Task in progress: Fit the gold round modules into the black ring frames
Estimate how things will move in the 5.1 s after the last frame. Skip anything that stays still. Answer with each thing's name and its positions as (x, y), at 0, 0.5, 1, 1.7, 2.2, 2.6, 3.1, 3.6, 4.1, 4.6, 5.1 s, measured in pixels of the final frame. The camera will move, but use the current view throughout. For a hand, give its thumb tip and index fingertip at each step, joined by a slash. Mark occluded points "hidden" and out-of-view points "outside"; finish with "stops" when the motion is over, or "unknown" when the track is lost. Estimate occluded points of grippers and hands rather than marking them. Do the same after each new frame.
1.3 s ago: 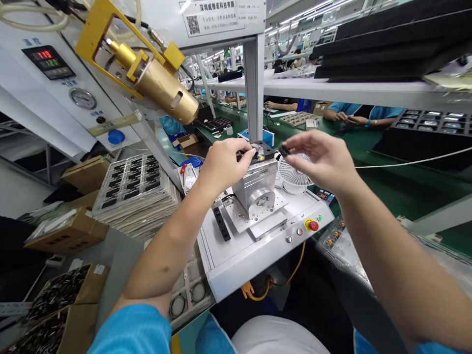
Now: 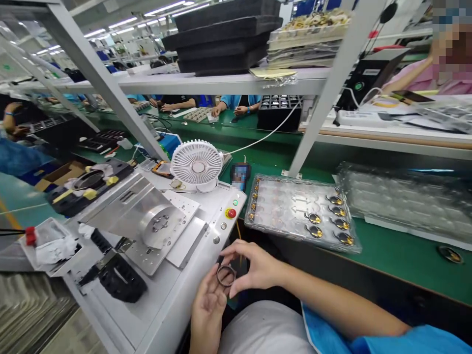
black ring frame: (226, 275) (227, 287) (231, 300) (209, 313) (211, 313) (208, 312) (200, 324) (235, 311) (230, 309) (208, 300) (210, 308)
gold and black round module: (313, 218) (313, 218) (304, 220) (202, 272) (200, 275) (194, 282) (181, 283) (209, 264) (213, 270) (203, 300) (201, 310)
left hand: (220, 291)/(216, 267) (230, 290)/(222, 270) (234, 307)/(230, 277) (204, 337)/(209, 272) (211, 340)/(202, 271) (210, 335)/(207, 277) (206, 345)/(191, 283) (244, 319)/(220, 275) (234, 317)/(228, 280) (213, 318)/(200, 288) (220, 325)/(199, 297)
right hand: (231, 300)/(222, 254) (278, 227)/(277, 220) (297, 223)/(296, 226) (218, 263)/(208, 248) (217, 265)/(211, 273) (213, 278)/(216, 284) (204, 223)/(212, 214) (210, 266)/(214, 265) (212, 279)/(216, 271) (207, 303)/(220, 294) (208, 313)/(217, 293)

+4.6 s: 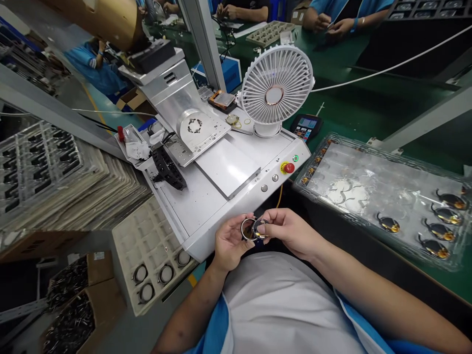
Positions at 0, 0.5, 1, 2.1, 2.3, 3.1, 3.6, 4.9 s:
black ring frame: (249, 229) (253, 234) (253, 232) (248, 233) (245, 227) (245, 229) (372, 193) hidden
gold and black round module: (259, 228) (255, 234) (255, 232) (248, 233) (245, 227) (245, 229) (372, 193) hidden
left hand: (252, 244)/(243, 218) (256, 250)/(242, 224) (255, 249)/(241, 222) (255, 240)/(242, 214) (256, 236)/(236, 208) (255, 234)/(237, 209) (260, 237)/(253, 215) (149, 280)/(150, 273)
right hand: (254, 232)/(263, 230) (250, 239)/(260, 228) (248, 237)/(256, 222) (253, 160)/(267, 168) (247, 204)/(261, 206) (244, 229)/(258, 230) (339, 198)/(343, 203) (282, 211)/(285, 207)

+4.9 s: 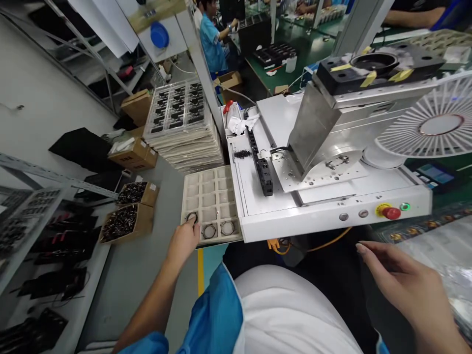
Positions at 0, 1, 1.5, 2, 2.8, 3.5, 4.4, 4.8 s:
black ring frame: (374, 62) (389, 17) (441, 213) (389, 225) (343, 247) (346, 263) (334, 259) (325, 249)
black ring frame: (192, 218) (356, 56) (400, 40) (452, 8) (452, 8) hidden hidden hidden
gold and black round module: outside outside outside outside outside outside (356, 231) (346, 220)
left hand: (197, 223)/(197, 218) (334, 83)/(327, 92) (381, 133)/(376, 72) (295, 208)/(311, 190) (347, 255)/(340, 234) (354, 269)/(347, 248) (332, 272)/(334, 223) (324, 260)/(326, 218)
right hand: (360, 248)/(361, 246) (389, 39)/(396, 10) (433, 210)/(438, 191) (377, 224)/(396, 198) (327, 269)/(340, 231) outside (358, 234)/(350, 237) (354, 186)/(364, 192)

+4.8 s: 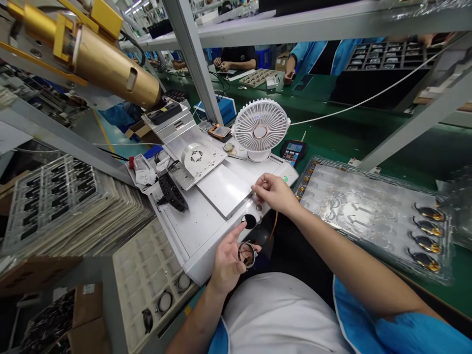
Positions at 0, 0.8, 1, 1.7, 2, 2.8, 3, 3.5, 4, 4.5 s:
black ring frame: (246, 255) (267, 265) (266, 267) (251, 246) (252, 249) (251, 250) (251, 250) (240, 241) stops
gold and black round module: (249, 221) (260, 224) (261, 225) (258, 245) (254, 248) (253, 249) (252, 249) (240, 241) stops
left hand: (244, 269)/(244, 224) (279, 287)/(260, 235) (276, 286)/(262, 238) (253, 262)/(245, 236) (258, 267)/(245, 239) (256, 267)/(242, 239) (255, 267)/(241, 239) (244, 252)/(233, 234) (247, 249)/(224, 223) (248, 248)/(230, 224)
right hand: (250, 188)/(256, 190) (257, 223)/(254, 223) (256, 229)/(258, 227) (252, 248)/(264, 246) (251, 253)/(260, 240) (249, 251)/(257, 237) (245, 252)/(257, 241) (236, 235)/(250, 230) (242, 210)/(255, 212) (238, 241)/(250, 244)

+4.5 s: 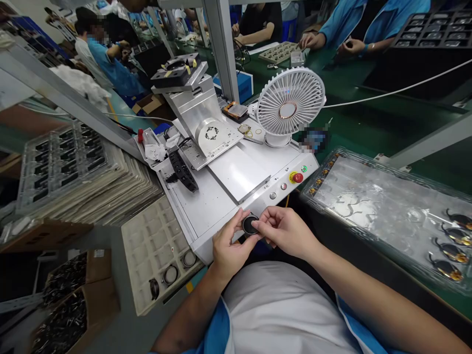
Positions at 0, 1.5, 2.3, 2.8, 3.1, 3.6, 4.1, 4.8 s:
black ring frame: hidden (221, 82) (221, 82) (212, 89) (212, 61) (311, 153) (313, 183) (302, 192)
black ring frame: (170, 274) (170, 274) (160, 261) (170, 171) (187, 95) (209, 90) (206, 90) (200, 92)
left hand: (257, 233)/(242, 208) (139, 247)/(149, 253) (155, 272)/(158, 279) (161, 187)/(159, 196) (172, 102)/(175, 106) (181, 83)/(201, 94) (210, 119)/(210, 95) (258, 239)/(260, 228)

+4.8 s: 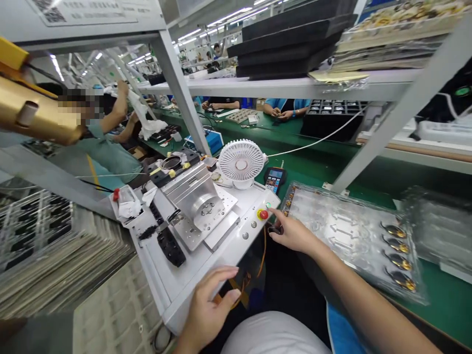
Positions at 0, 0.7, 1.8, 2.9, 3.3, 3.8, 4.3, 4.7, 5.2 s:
black ring frame: (275, 227) (247, 282) hidden (231, 302) (257, 300) (254, 303) (233, 287) (235, 289) (235, 292)
gold and black round module: (397, 245) (397, 245) (247, 255) (224, 259) (239, 250) (245, 258) (244, 272) (234, 288) (234, 290)
left hand: (234, 292)/(236, 277) (255, 289)/(247, 266) unknown
right hand: (271, 234)/(266, 211) (311, 238)/(311, 232) (253, 256)/(243, 246) (232, 214)/(241, 214) (236, 260)/(235, 251) (239, 267)/(241, 261) (238, 274)/(249, 272) (231, 295)/(244, 280) (231, 292)/(240, 276)

